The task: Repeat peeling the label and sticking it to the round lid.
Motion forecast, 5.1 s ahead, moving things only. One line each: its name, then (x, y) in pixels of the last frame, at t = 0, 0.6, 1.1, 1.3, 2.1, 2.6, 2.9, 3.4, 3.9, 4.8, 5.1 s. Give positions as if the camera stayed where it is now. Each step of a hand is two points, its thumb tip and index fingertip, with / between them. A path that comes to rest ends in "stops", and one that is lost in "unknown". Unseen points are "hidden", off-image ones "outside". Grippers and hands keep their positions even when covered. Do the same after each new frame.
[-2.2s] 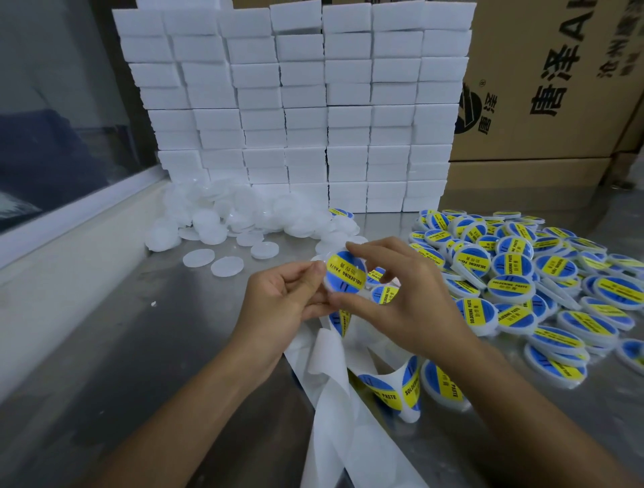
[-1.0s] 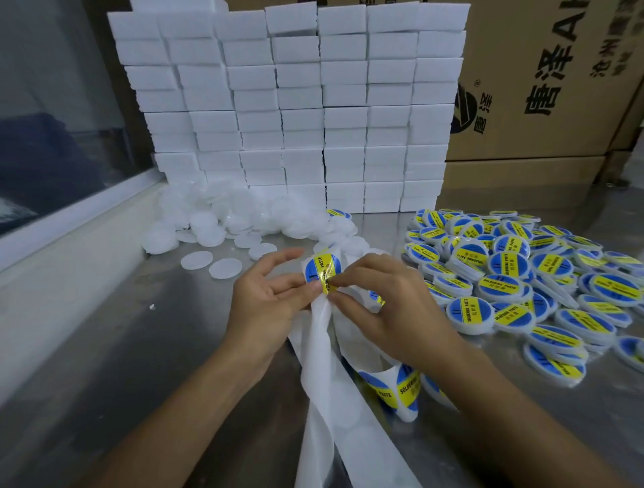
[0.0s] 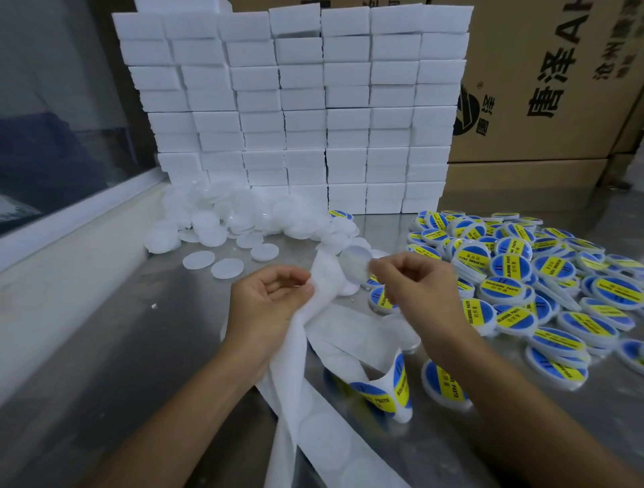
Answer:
label backing strip: (291, 362) (315, 370) stops
round plastic lid: (227, 268) (227, 268) (243, 258) (249, 259) (321, 263) (329, 265) (339, 267) (342, 269) (349, 270) (356, 275) (360, 283)
round blue and yellow label: (356, 264) (368, 235) (369, 249) (371, 247) (369, 247) (353, 253) (340, 266) (342, 268) (350, 270) (357, 275) (359, 283)
left hand: (313, 288)/(308, 278) (219, 264)/(224, 263) (239, 274)/(237, 271) (237, 268)/(239, 272) (307, 273)/(302, 261) (318, 274)/(311, 264) (325, 275)/(320, 266) (328, 278)/(320, 266) (342, 284)/(334, 265) (344, 285)/(351, 255) (341, 287)/(351, 257)
right hand: (374, 263)/(371, 273) (381, 250)/(383, 240) (384, 251)/(385, 241) (384, 251)/(389, 237) (385, 249)/(392, 237) (373, 251)/(370, 248) (362, 262)/(360, 257) (362, 265)/(361, 258) (360, 262)/(363, 259) (358, 259)/(370, 265) (353, 262)/(380, 276)

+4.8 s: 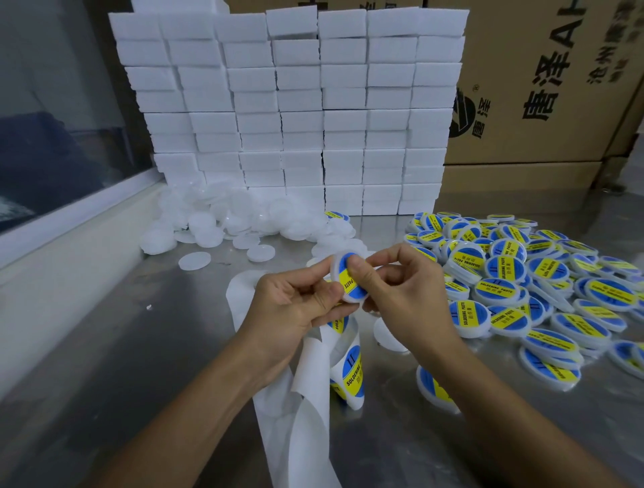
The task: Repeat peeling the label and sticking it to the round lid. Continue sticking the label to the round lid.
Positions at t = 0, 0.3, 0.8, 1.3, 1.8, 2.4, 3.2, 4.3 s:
label backing strip: (311, 372) (311, 372) (311, 372) (311, 372) (311, 372) (298, 370) (299, 369) (333, 394)
round plastic lid: (350, 277) (353, 285) (331, 273) (350, 268) (360, 263) (454, 267) (466, 272) (466, 272)
round blue and yellow label: (351, 277) (353, 285) (331, 274) (350, 268) (361, 263) (457, 265) (468, 271) (468, 271)
round blue and yellow label: (338, 324) (338, 324) (338, 324) (338, 324) (338, 324) (322, 288) (334, 287) (386, 232)
left hand: (339, 287)/(347, 256) (336, 288)/(346, 258) (307, 265)/(316, 262) (328, 274)/(338, 269) (321, 268)/(321, 276) (321, 276)/(312, 296) (323, 294)/(331, 284) (310, 278)/(315, 270)
right hand: (352, 261)/(365, 267) (348, 264)/(374, 277) (339, 285)/(339, 250) (343, 280)/(348, 246) (343, 283)/(358, 246) (440, 263)/(447, 257) (338, 287)/(339, 285) (392, 249)/(396, 238)

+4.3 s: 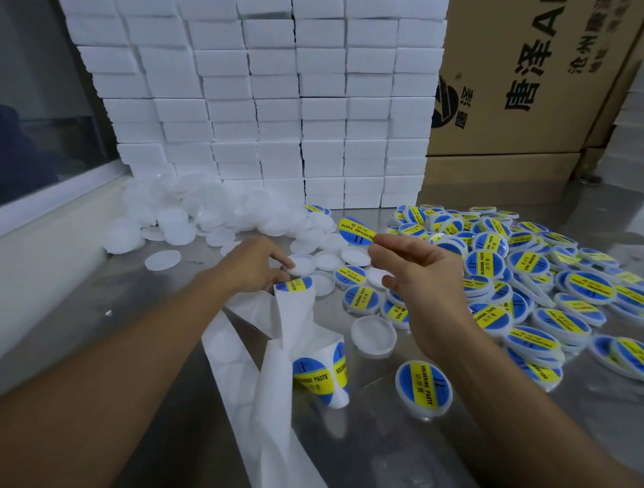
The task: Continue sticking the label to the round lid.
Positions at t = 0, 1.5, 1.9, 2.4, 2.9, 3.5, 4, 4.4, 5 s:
round plastic lid: (300, 265) (304, 254) (304, 260) (290, 253) (279, 256) (284, 274) (293, 280) (291, 280) (298, 274)
round blue and yellow label: (357, 231) (360, 234) (358, 238) (350, 245) (336, 248) (304, 269) (291, 281) (289, 283) (296, 276)
left hand: (288, 277)/(293, 268) (309, 259)/(299, 252) (298, 262)/(294, 261) (285, 249)/(284, 233) (264, 270)/(263, 257) (268, 287)/(270, 272) (277, 290)/(281, 276) (278, 288)/(277, 277) (289, 293)/(291, 260)
right hand: (370, 247)/(374, 235) (380, 241)/(375, 233) (380, 241)/(374, 235) (369, 246)/(366, 241) (353, 254)/(353, 247) (331, 267)/(331, 259) (319, 276)/(321, 267) (315, 278)/(317, 272) (308, 276)/(319, 250)

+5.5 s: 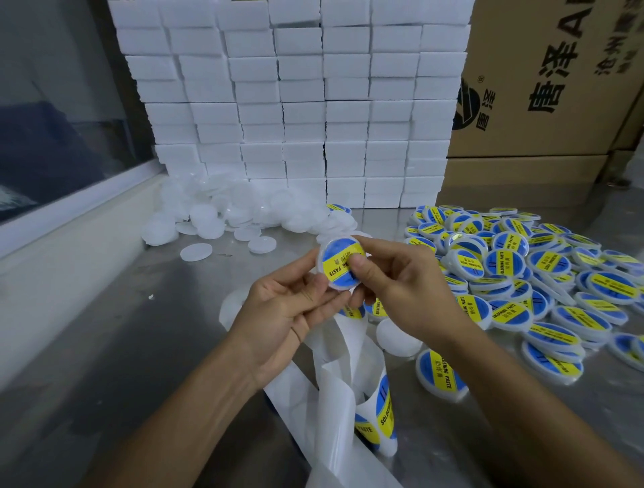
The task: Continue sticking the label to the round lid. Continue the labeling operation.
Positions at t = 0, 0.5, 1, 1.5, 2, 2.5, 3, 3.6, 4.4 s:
label backing strip: (337, 384) (337, 384) (337, 384) (336, 385) (309, 368) (287, 374) (278, 384) (305, 365) (305, 365)
round plastic lid: (341, 263) (346, 281) (334, 280) (443, 226) (527, 274) stops
round plastic lid: (262, 244) (262, 244) (262, 244) (262, 244) (262, 244) (262, 244) (262, 244) (264, 244) (275, 232)
round blue and yellow label: (342, 263) (347, 281) (334, 279) (443, 225) hidden hidden hidden hidden hidden
round blue and yellow label: (351, 311) (351, 311) (349, 311) (346, 310) (325, 270) (321, 283) (369, 251) (362, 242) (368, 227)
left hand: (327, 277)/(343, 249) (326, 278)/(347, 258) (314, 273)/(331, 258) (345, 306)/(321, 299) (324, 297)/(317, 262) (325, 287)/(321, 282) (311, 292)/(309, 283) (271, 245)/(263, 239) (290, 238)/(272, 224)
right hand: (353, 255)/(338, 243) (342, 260)/(364, 298) (336, 261)/(331, 277) (453, 227)/(452, 220) (424, 243)/(419, 238) (329, 281)/(328, 282) (390, 245)/(383, 253) (378, 244)/(378, 237) (380, 241)/(379, 237)

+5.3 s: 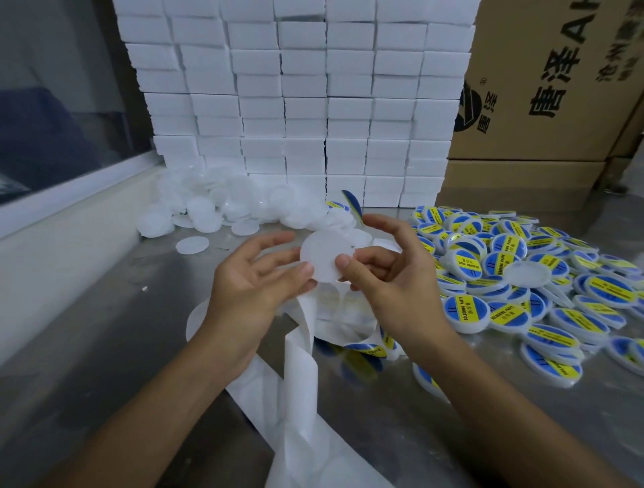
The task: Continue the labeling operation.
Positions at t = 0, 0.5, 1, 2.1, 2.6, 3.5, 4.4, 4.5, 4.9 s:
round plastic lid: (327, 256) (321, 257) (314, 258) (322, 261) (322, 262) (333, 260) (332, 271) (326, 263) (337, 277)
round blue and yellow label: (352, 204) (339, 210) (339, 249) (322, 260) (322, 261) (333, 260) (334, 271) (327, 262) (338, 276)
left hand: (310, 268)/(294, 234) (302, 270)/(305, 253) (296, 266)/(301, 259) (301, 269)/(304, 261) (305, 270)/(300, 260) (313, 275)/(328, 244) (304, 276)/(314, 258) (299, 270)/(310, 251) (307, 274)/(329, 260)
right hand: (338, 258)/(359, 220) (338, 258)/(350, 228) (346, 252)/(345, 250) (340, 261)/(342, 257) (337, 262)/(341, 257) (346, 247)/(344, 250) (345, 250)/(353, 273) (338, 261)/(338, 252) (344, 248)/(363, 273)

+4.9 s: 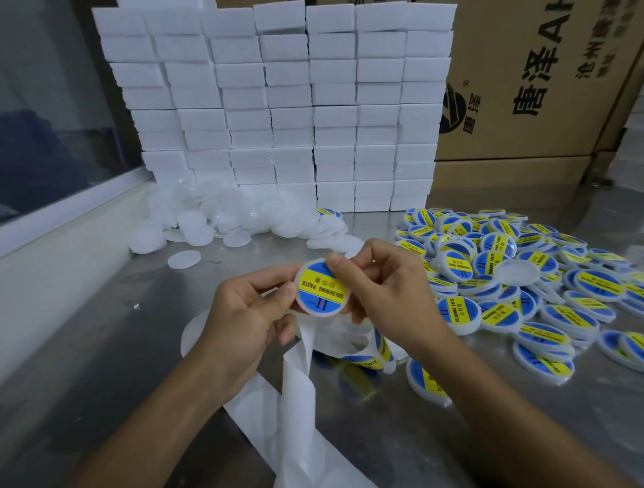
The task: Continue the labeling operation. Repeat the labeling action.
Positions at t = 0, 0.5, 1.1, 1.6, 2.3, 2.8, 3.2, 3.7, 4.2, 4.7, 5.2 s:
label backing strip: (298, 374) (298, 374) (300, 380) (279, 380) (271, 377) (288, 381) (286, 384) (293, 390) (285, 382) (260, 382) (260, 382)
round plastic lid: (322, 288) (310, 278) (431, 261) (451, 261) (450, 263) (450, 263) (450, 263) (450, 263) (450, 263) hidden hidden
round plastic lid: (184, 259) (184, 259) (184, 259) (184, 259) (184, 259) (184, 259) (184, 259) (184, 259) (184, 259) (192, 257) (213, 264)
round blue and yellow label: (322, 288) (311, 278) (431, 259) (452, 260) (453, 262) (453, 262) (453, 262) (453, 262) (453, 262) hidden hidden
round blue and yellow label: hidden hidden hidden (298, 274) (302, 275) (301, 291) (301, 294) (308, 288) (351, 251) (357, 235) (355, 230)
left hand: (295, 285)/(316, 271) (284, 281)/(295, 270) (323, 318)/(305, 300) (302, 293)/(303, 286) (297, 298)/(297, 259) (305, 295)/(310, 291) (297, 300)/(314, 287) (298, 296)/(311, 278) (280, 281)/(266, 275) (214, 272)/(198, 256) (214, 275)/(210, 283)
right hand: (331, 258)/(351, 281) (306, 300)/(313, 252) (419, 266)/(432, 255) (449, 269)/(454, 273) (309, 297)/(309, 278) (312, 291)/(311, 287) (309, 296)/(312, 297) (319, 289)/(317, 292) (367, 253)/(365, 252) (373, 244)/(375, 231) (371, 242)/(375, 223)

